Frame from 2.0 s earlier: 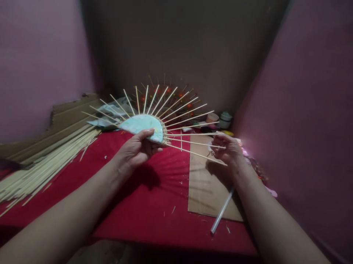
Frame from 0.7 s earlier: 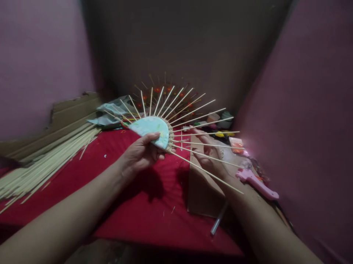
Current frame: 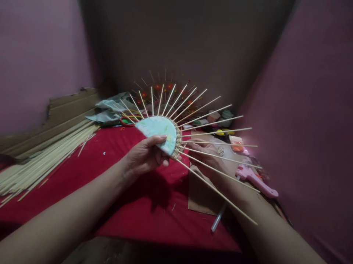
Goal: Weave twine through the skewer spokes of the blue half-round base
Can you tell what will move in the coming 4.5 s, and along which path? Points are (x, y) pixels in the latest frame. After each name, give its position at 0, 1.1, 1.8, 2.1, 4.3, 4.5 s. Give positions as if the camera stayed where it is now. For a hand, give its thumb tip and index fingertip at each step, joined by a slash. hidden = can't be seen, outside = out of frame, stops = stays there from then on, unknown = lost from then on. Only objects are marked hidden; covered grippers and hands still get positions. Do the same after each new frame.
blue half-round base with skewer spokes: (160, 131) (162, 135) (162, 136) (163, 141) (165, 139) (166, 140)
left hand: (166, 139)/(173, 137) (172, 144)/(175, 141) (175, 147)/(179, 143) (179, 150)/(182, 146) stops

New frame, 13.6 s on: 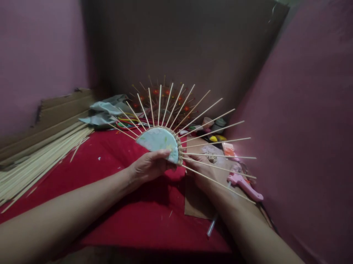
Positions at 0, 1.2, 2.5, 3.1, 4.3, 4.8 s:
blue half-round base with skewer spokes: (160, 142) (159, 140) (162, 144) (165, 146) (166, 149) (164, 146)
thin tan twine: (186, 158) (205, 154) (206, 153) (189, 149) (191, 158) (209, 148)
left hand: (171, 151)/(178, 148) (169, 151)/(169, 147) (169, 156)/(172, 153) (173, 160)/(180, 158) (173, 164)/(177, 163) (173, 161)/(174, 159)
right hand: (184, 156)/(180, 159) (217, 143)/(220, 146) (212, 140)/(216, 146) (191, 157)/(188, 146) (191, 150)/(192, 153) (212, 139)/(210, 143)

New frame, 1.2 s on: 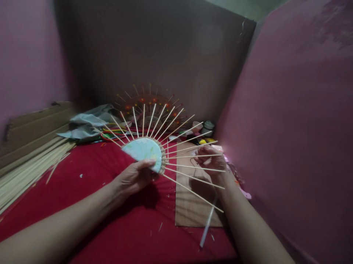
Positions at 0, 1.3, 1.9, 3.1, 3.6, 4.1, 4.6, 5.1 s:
blue half-round base with skewer spokes: (146, 151) (149, 155) (150, 158) (152, 159) (150, 157) (151, 158) stops
thin tan twine: (194, 160) (195, 159) (176, 157) (180, 165) (197, 153) (204, 152) (197, 156) (177, 152)
left hand: (157, 161)/(157, 157) (157, 166)/(160, 163) (160, 171)/(168, 168) (161, 175)/(165, 173) (160, 172)/(162, 169) (159, 170)/(159, 163) (159, 175)/(163, 169) (160, 175)/(166, 173)
right hand: (203, 148)/(207, 151) (199, 146)/(205, 151) (178, 166)/(175, 155) (179, 158)/(180, 160) (199, 145)/(198, 148) (212, 141)/(210, 144) (198, 147)/(199, 152) (180, 159)/(178, 147)

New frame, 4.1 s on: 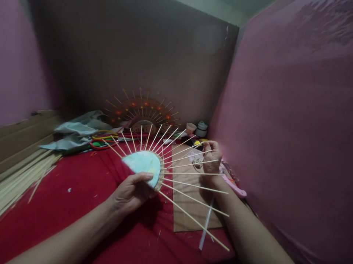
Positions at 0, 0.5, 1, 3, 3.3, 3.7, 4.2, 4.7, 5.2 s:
thin tan twine: (199, 154) (192, 158) (172, 156) (177, 167) (188, 157) (194, 157) (195, 161) stops
left hand: (154, 176)/(154, 170) (154, 182)/(159, 175) (155, 182)/(161, 179) (154, 172)/(156, 165) (156, 177)/(160, 171) (155, 176)/(159, 169) (152, 181)/(159, 175) stops
right hand: (205, 142)/(204, 145) (192, 149)/(194, 154) (175, 163)/(172, 151) (174, 161)/(175, 164) (194, 147)/(196, 150) (204, 141)/(205, 146) (205, 142)/(207, 148) (207, 141)/(209, 147) (211, 141)/(214, 149)

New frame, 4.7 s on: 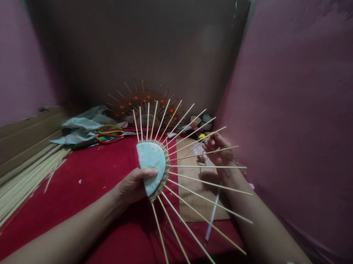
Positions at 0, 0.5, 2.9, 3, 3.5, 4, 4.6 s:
blue half-round base with skewer spokes: (153, 164) (152, 162) (138, 153) (140, 155) (172, 153) (180, 175) (179, 174)
thin tan twine: (202, 155) (203, 155) hidden (177, 163) (144, 146) (148, 152) (151, 153)
left hand: (157, 174)/(164, 168) (158, 172)/(163, 166) (148, 154)/(157, 153) (153, 157)/(162, 158) (158, 157)/(155, 151) (166, 166)/(168, 165) (165, 172)/(170, 169)

